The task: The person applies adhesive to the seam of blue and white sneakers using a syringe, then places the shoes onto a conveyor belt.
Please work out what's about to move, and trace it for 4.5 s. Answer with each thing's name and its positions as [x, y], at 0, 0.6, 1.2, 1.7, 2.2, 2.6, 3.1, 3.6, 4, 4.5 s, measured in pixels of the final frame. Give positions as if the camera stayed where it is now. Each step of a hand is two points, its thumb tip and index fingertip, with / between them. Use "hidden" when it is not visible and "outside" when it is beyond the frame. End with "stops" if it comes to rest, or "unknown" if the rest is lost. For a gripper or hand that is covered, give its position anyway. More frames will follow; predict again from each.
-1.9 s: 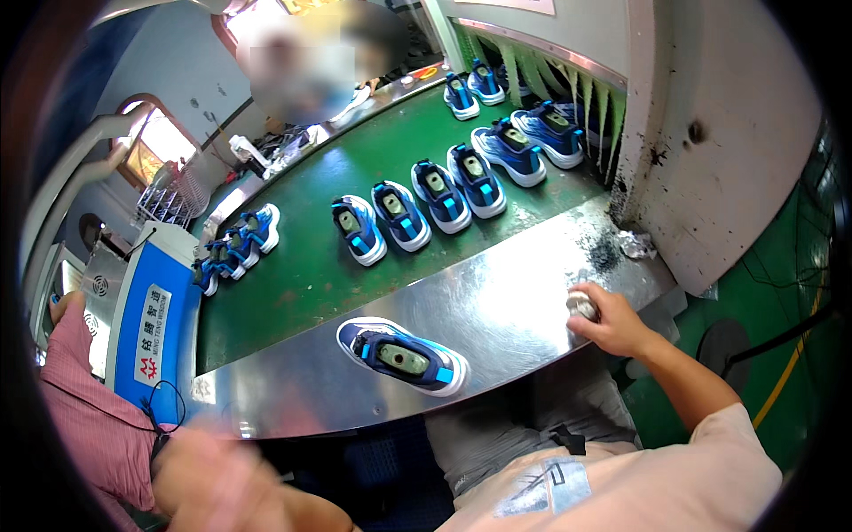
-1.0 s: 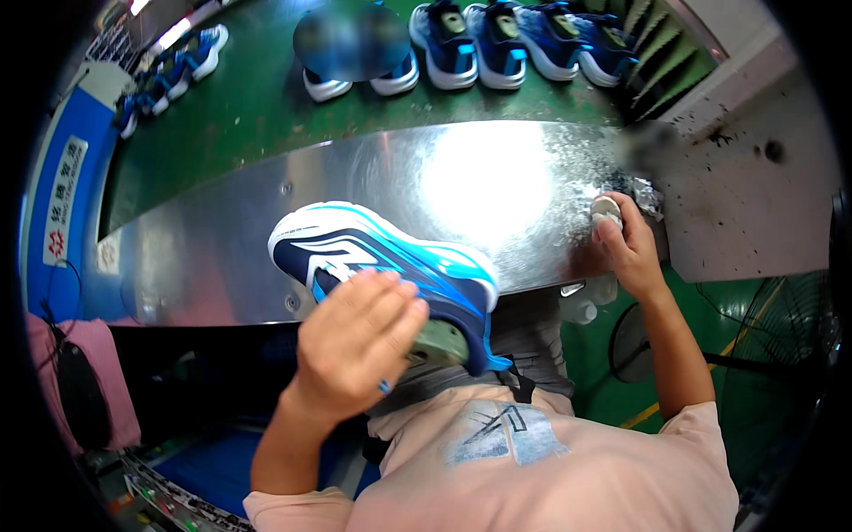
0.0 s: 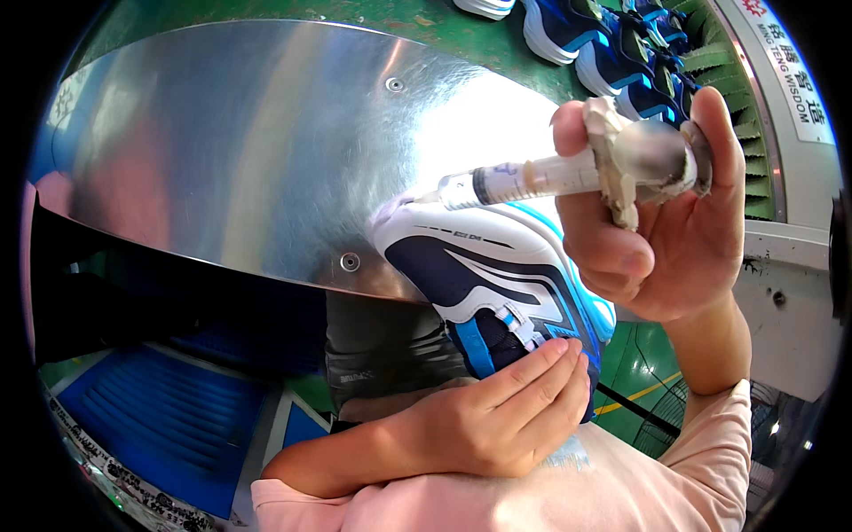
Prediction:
blue and white sneaker: [499, 286] [541, 284] [472, 268] [420, 251] [386, 259] [337, 266] [303, 240] [307, 263] [344, 248] [406, 258]
glue syringe with taped grip: [559, 173] [711, 225] [649, 288] [610, 340] [581, 349] [556, 360] [522, 348] [488, 378] [428, 394] [537, 211]
left hand: [564, 399]/[573, 382] [608, 407]/[622, 391] [536, 395]/[555, 380] [467, 364]/[487, 350] [422, 377]/[424, 323] [361, 381]/[349, 270] [297, 266]/[350, 129] [366, 172]/[332, 126] [457, 102]/[372, 112] [421, 314]/[481, 278]

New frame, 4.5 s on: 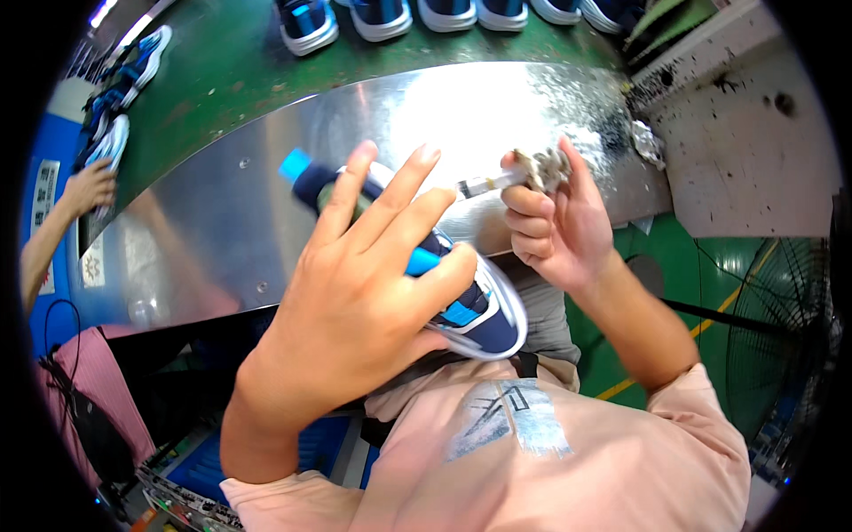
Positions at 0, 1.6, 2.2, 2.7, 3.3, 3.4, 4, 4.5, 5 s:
blue and white sneaker: [419, 259] [366, 303] [343, 278] [359, 250] [332, 214] [334, 211] [322, 245] [329, 283] [330, 285]
glue syringe with taped grip: [513, 177] [605, 271] [599, 278] [568, 297] [540, 306] [536, 304] [513, 156] [590, 170] [567, 220]
left hand: [439, 296]/[467, 250] [340, 358]/[318, 360] [310, 342]/[253, 314] [297, 310]/[256, 217] [285, 242]/[261, 136] [285, 237]/[264, 134] [277, 285]/[240, 202] [282, 342]/[233, 276] [283, 353]/[230, 283]
right hand: [568, 137]/[513, 154] [756, 237]/[605, 256] [742, 274]/[580, 277] [678, 420]/[563, 291] [614, 459]/[538, 316] [613, 449]/[540, 313] [494, 281]/[510, 139] [581, 211]/[581, 157] [681, 199]/[575, 192]

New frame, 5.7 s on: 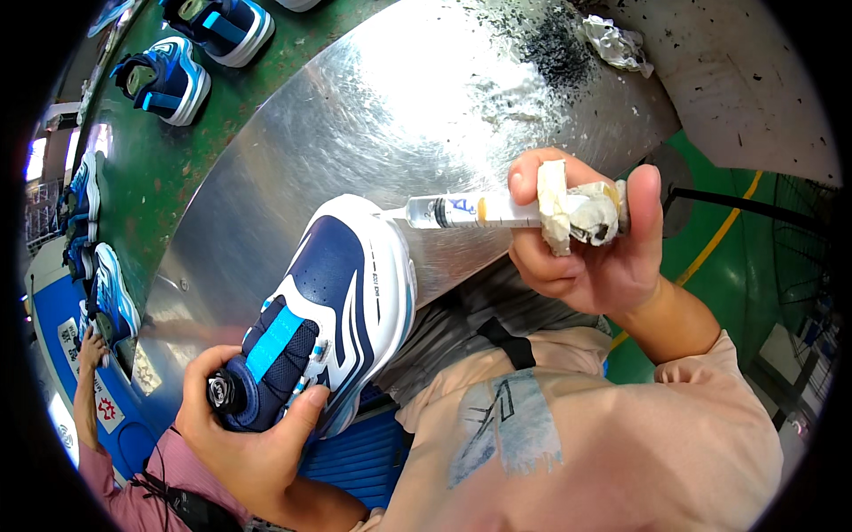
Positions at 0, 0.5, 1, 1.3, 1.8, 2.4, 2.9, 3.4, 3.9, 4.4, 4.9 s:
blue and white sneaker: [324, 322] [267, 297] [328, 300] [319, 302] [343, 323] [345, 311] [343, 336] [339, 335] [292, 320] [312, 286] [311, 275]
glue syringe with taped grip: [513, 210] [518, 46] [391, 92] [372, 94] [391, 103] [514, 77] [559, 207] [522, 206] [602, 69] [420, 157] [398, 146]
left hand: [304, 394]/[238, 358] [266, 351]/[212, 330] [337, 365]/[262, 355] [331, 359]/[261, 346] [327, 369]/[266, 339] [329, 367]/[266, 338] [326, 400]/[257, 367] [323, 400]/[254, 365] [274, 362]/[239, 330] [270, 321]/[235, 314] [254, 296]/[222, 276]
right hand: [669, 133]/[493, 186] [507, 86]/[486, 10] [350, 154]/[352, 73] [341, 157]/[340, 76] [359, 172]/[354, 101] [489, 125]/[490, 53] [708, 116]/[559, 174] [672, 111]/[506, 192] [740, 82]/[570, 65] [407, 242]/[401, 110] [394, 231]/[373, 114]

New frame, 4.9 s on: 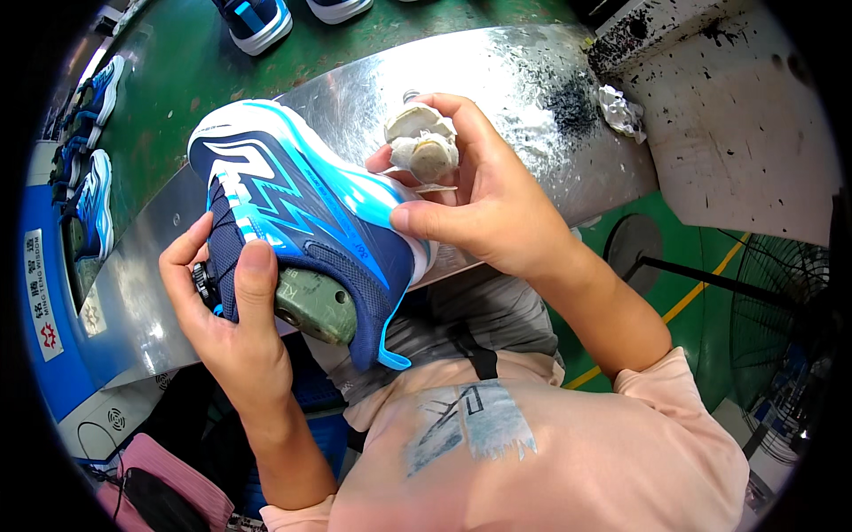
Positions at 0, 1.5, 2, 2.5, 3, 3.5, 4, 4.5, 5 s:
blue and white sneaker: [313, 226] [304, 209] [291, 246] [192, 69] [301, 66] stops
glue syringe with taped grip: [421, 137] [506, 224] [616, 115] [541, 165] [616, 204] [538, 182] [526, 205] [646, 214] [395, 309]
blue and white sneaker: [93, 206] [93, 206] [93, 206] [93, 206] [124, 206] [165, 218] [270, 207] [422, 309] [482, 298]
left hand: [244, 236]/[211, 212] [210, 214]/[191, 207] [199, 283]/[186, 242] [198, 57]/[156, 67] [129, 205]/[110, 240] [162, 232]/[140, 241] [268, 259]/[214, 177] [477, 369]/[484, 363] [570, 392]/[574, 390]
right hand: [397, 211]/[405, 105] [663, 185]/[481, 213] [715, 160]/[608, 85] [517, 215]/[535, 164] [582, 254]/[603, 205] [517, 209]/[538, 168] [523, 224]/[520, 185] [671, 221]/[640, 187] [431, 0]/[317, 296]

